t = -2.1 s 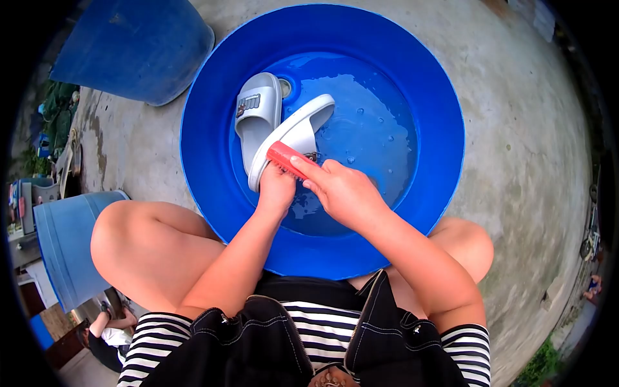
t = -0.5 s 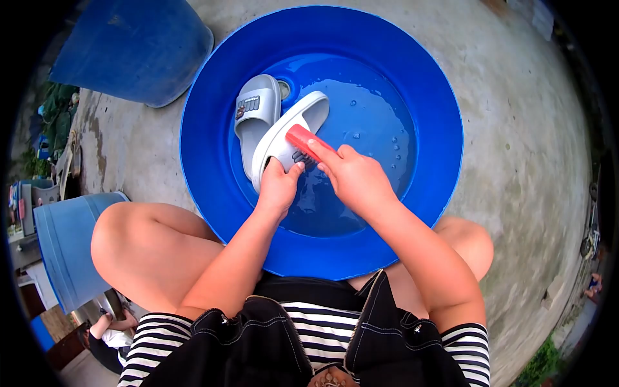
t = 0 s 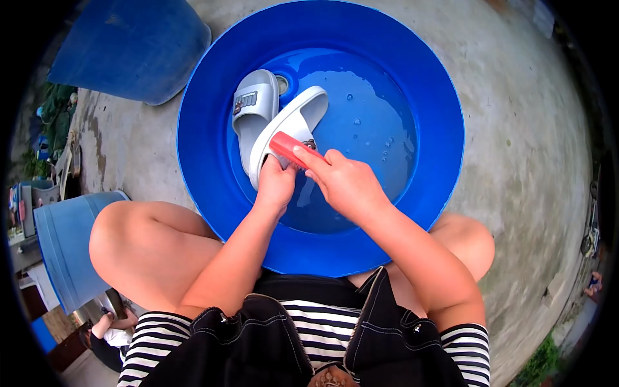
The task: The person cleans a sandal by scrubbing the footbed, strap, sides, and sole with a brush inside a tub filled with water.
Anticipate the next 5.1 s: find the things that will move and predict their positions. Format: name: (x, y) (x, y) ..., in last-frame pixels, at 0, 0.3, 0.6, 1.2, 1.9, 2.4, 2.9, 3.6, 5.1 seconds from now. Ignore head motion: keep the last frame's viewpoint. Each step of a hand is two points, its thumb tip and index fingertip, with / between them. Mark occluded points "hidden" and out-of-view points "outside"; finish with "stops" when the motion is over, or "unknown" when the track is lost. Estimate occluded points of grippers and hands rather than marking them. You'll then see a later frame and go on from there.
red scrub brush: (295, 151) (292, 154) (296, 148) (323, 127) (324, 126) (288, 160) (321, 129) (360, 130) (288, 156)
right hand: (313, 175)/(299, 151) (314, 172)/(301, 147) (312, 174)/(300, 150) (333, 148)/(325, 126) (332, 147)/(324, 125) (306, 184)/(290, 162) (332, 152)/(324, 126) (360, 141)/(363, 123) (309, 183)/(293, 158)

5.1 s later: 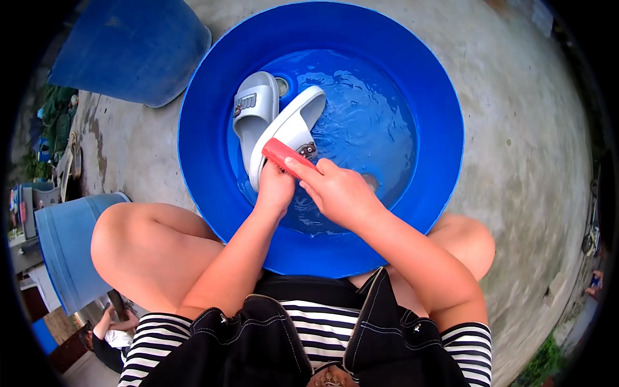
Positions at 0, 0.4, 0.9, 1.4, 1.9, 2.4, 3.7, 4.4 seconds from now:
white slide sandal: (287, 134) (295, 139) (296, 142) (292, 137) (300, 143) (304, 139) (304, 145) (300, 144)
red scrub brush: (287, 158) (301, 144) (332, 130) (304, 142) (326, 128) (297, 148) (351, 118) (322, 126)
left hand: (301, 161)/(296, 144) (306, 167)/(301, 151) (306, 166)/(299, 148) (305, 165)/(300, 152) (309, 167)/(302, 150) (311, 170)/(304, 155) stops
right hand: (309, 184)/(292, 160) (319, 171)/(304, 146) (341, 152)/(332, 129) (321, 170)/(308, 147) (335, 153)/(325, 126) (318, 171)/(304, 148) (355, 131)/(352, 116) (334, 146)/(326, 125)

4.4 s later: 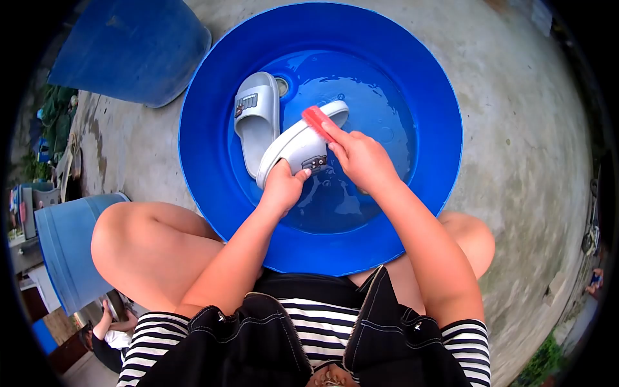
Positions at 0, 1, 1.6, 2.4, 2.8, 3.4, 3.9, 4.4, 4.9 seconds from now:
white slide sandal: (301, 144) (302, 145) (301, 144) (298, 142) (300, 141) (299, 141) (303, 150) (307, 143) (316, 143)
red scrub brush: (323, 126) (327, 125) (348, 118) (333, 129) (354, 124) (303, 155) (335, 123) (296, 172) (299, 152)
left hand: (309, 169)/(301, 156) (308, 172)/(302, 156) (309, 170)/(302, 156) (306, 165)/(300, 149) (307, 167)/(301, 147) (269, 146)/(284, 139) (267, 152)/(284, 143) stops
right hand: (335, 146)/(327, 125) (336, 145)/(329, 124) (355, 138)/(353, 116) (342, 146)/(344, 122) (360, 138)/(364, 117) (321, 170)/(317, 146) (347, 141)/(346, 115) (321, 178)/(302, 149) (324, 166)/(310, 135)

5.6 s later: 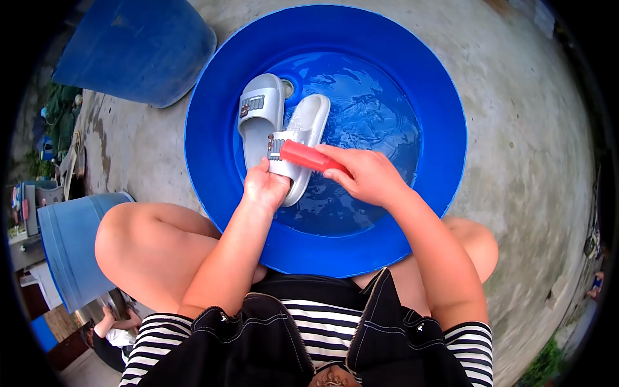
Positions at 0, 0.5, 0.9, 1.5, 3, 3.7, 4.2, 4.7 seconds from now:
white slide sandal: (299, 147) (307, 155) (319, 160) (322, 159) (326, 134) (320, 129) stops
red scrub brush: (310, 158) (316, 149) (318, 143) (389, 117) (385, 130) (351, 128) (346, 131) (314, 155)
left hand: (261, 158)/(276, 147) (269, 157)/(285, 148) (284, 158)/(300, 153) (281, 160)/(297, 155) (314, 169)/(291, 155) (289, 162)/(288, 145) stops
right hand: (328, 172)/(321, 146) (332, 163)/(327, 140) (332, 160)/(331, 136) (392, 132)/(401, 117) (382, 134)/(395, 129) (361, 146)/(357, 127) (353, 152)/(347, 131) (330, 180)/(319, 157)

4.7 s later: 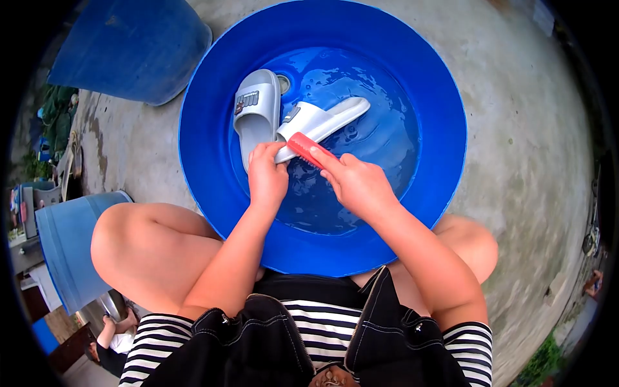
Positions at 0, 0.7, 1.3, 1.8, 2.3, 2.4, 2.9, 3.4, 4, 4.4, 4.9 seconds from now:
red scrub brush: (310, 152) (348, 127) (304, 158) (308, 155) (342, 122) (368, 114) (361, 113) (347, 117) (304, 150) (322, 131) (317, 134)
left hand: (281, 162)/(283, 146) (288, 157)/(284, 140) (293, 160)/(281, 146) (295, 160)/(284, 149) (297, 158)/(284, 149) (299, 158)/(285, 148) (299, 159)/(284, 149) stops
right hand: (327, 177)/(316, 154) (354, 149)/(352, 127) (323, 180)/(314, 154) (324, 176)/(312, 151) (352, 142)/(346, 119) (372, 128)/(372, 109) (364, 131)/(363, 109) (353, 137)/(350, 114) (317, 174)/(307, 150) (331, 154)/(326, 129) (327, 158)/(319, 132)

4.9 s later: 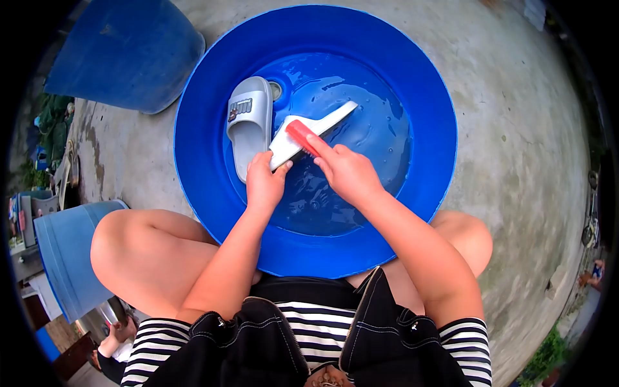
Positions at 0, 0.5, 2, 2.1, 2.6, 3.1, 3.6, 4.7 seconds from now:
red scrub brush: (309, 139) (307, 143) (341, 116) (354, 111) (337, 119) (319, 129) (298, 151) (327, 124)
right hand: (319, 162)/(311, 136) (318, 167)/(309, 141) (352, 134)/(358, 118) (361, 125)/(370, 111) (347, 138)/(354, 119) (331, 148)/(337, 127) (313, 171)/(316, 145) (337, 141)/(347, 134)

